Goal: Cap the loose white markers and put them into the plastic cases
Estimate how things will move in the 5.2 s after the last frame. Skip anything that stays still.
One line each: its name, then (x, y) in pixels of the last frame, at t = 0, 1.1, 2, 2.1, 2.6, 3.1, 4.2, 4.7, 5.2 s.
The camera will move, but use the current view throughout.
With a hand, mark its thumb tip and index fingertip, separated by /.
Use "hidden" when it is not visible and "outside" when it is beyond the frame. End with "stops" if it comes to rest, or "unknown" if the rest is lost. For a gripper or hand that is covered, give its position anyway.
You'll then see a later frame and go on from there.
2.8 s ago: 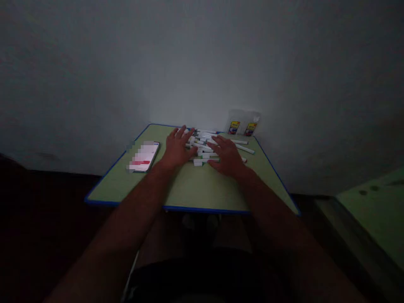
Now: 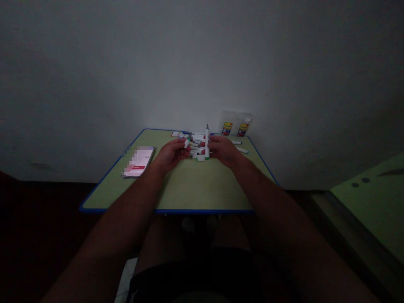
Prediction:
white marker with green end: (207, 141) (207, 152) (206, 151) (206, 150) (207, 149) (209, 145) (211, 147) (212, 151) (211, 151)
left hand: (187, 145)/(190, 140) (186, 147)/(187, 144) (187, 148)/(188, 144) (186, 147)/(187, 144) (186, 147)/(185, 144) (188, 151)/(186, 144) (191, 148)/(188, 146) (192, 149)/(190, 147) (194, 153)/(192, 149)
right hand: (205, 147)/(202, 140) (202, 149)/(205, 150) (204, 149)/(202, 150) (204, 149)/(202, 149) (206, 148)/(205, 150) (205, 149)/(207, 146) (210, 144)/(212, 138) (210, 143)/(210, 140) (209, 143)/(209, 142)

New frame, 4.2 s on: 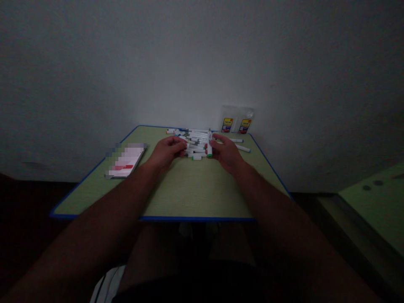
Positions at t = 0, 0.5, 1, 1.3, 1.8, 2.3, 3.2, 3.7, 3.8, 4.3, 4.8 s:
white cap with teal-green end: (183, 141) (182, 143) (186, 147) (185, 146) (186, 147) (184, 147) (192, 148) (177, 147) (176, 146) (175, 153) (174, 152)
left hand: (187, 145)/(184, 144) (188, 146)/(186, 145) (191, 151)/(189, 147) (190, 150)/(186, 146) (190, 150)/(186, 146) (185, 149)/(184, 145) (196, 151)/(192, 148) (180, 150)/(178, 148) (177, 150)/(173, 149) (175, 154)/(172, 153) (170, 155)/(171, 151)
right hand: (209, 141)/(212, 135) (209, 140)/(209, 136) (208, 140)/(207, 139) (208, 143)/(207, 140) (208, 142)/(208, 140) (208, 142)/(208, 141) (204, 141)/(203, 142) (206, 140)/(206, 142) stops

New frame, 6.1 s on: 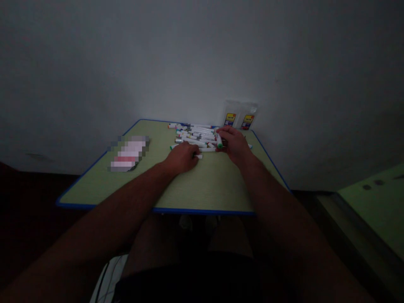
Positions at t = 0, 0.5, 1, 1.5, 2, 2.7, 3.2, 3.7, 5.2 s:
white marker with green end: (219, 141) (217, 142) (217, 144) (213, 143) (214, 146) (213, 142) (210, 143) (206, 144) (206, 140)
white cap with green end: (198, 156) (193, 147) (191, 145) (192, 144) (189, 139) (185, 138) (185, 138) (188, 141) (189, 139)
left hand: (195, 157)/(197, 155) (192, 150)/(196, 147) (194, 146)/(193, 143) (194, 145)/(193, 143) (191, 141)/(190, 138) (188, 142)/(185, 136) (188, 142)/(185, 136) (191, 145)/(189, 139) (190, 138)/(188, 139)
right hand: (217, 132)/(218, 132) (216, 133)/(216, 133) (214, 133)/(215, 134) (210, 133)/(212, 136) (212, 140)/(214, 138) (213, 141)/(213, 141) (213, 143)/(213, 144) (211, 144)/(211, 145) (214, 138)/(217, 136)

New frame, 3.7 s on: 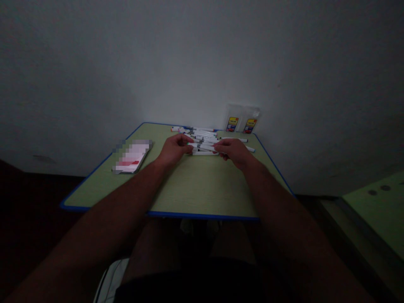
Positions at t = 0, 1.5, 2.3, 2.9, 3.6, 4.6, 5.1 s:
right hand: (214, 148)/(214, 149) (217, 142)/(219, 140) (215, 144)/(218, 142) (216, 144)/(219, 141) (218, 142)/(220, 139) (216, 143)/(219, 142) (217, 140)/(221, 138)

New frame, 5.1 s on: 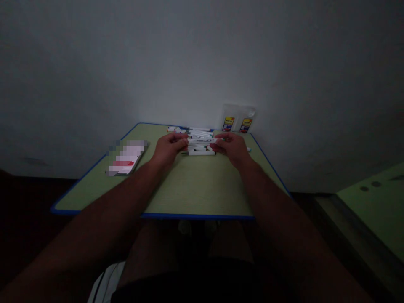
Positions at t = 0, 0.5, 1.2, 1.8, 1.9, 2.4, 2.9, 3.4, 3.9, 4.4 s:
white marker with green end: (203, 141) (194, 141) (188, 136) (196, 147) (196, 148) (199, 144) (205, 140) (208, 138) (250, 104) (256, 106)
white cap with green end: (188, 141) (178, 136) (190, 128) (205, 144) (205, 145) (210, 141) (220, 135) (225, 131) (267, 96) hidden
left hand: (190, 141)/(186, 138) (194, 146)/(191, 139) (191, 141)/(189, 137) (197, 151)/(198, 144) (197, 151)/(198, 145) (193, 150)/(194, 145) (190, 148)/(191, 142) (189, 147)/(192, 140) (191, 149)/(193, 143) (191, 150)/(194, 146)
right hand: (213, 140)/(217, 138) (207, 147)/(210, 144) (209, 144)/(211, 143) (206, 148)/(206, 139) (205, 149)/(206, 141) (210, 142)/(212, 138) (219, 134)/(222, 133) (225, 131)/(228, 128) (270, 97)/(274, 94) (270, 94)/(269, 91)

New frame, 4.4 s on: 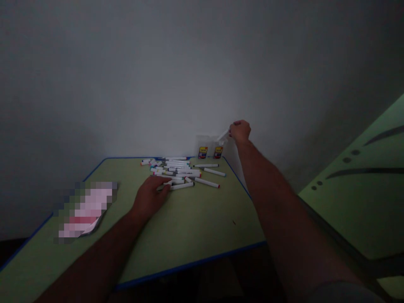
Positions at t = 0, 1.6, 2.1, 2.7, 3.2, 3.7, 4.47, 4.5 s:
left hand: (168, 186)/(172, 181) (168, 185)/(170, 182) (167, 184)/(169, 181) (147, 176)/(151, 172) (142, 176)/(146, 171) (143, 177)/(148, 173) stops

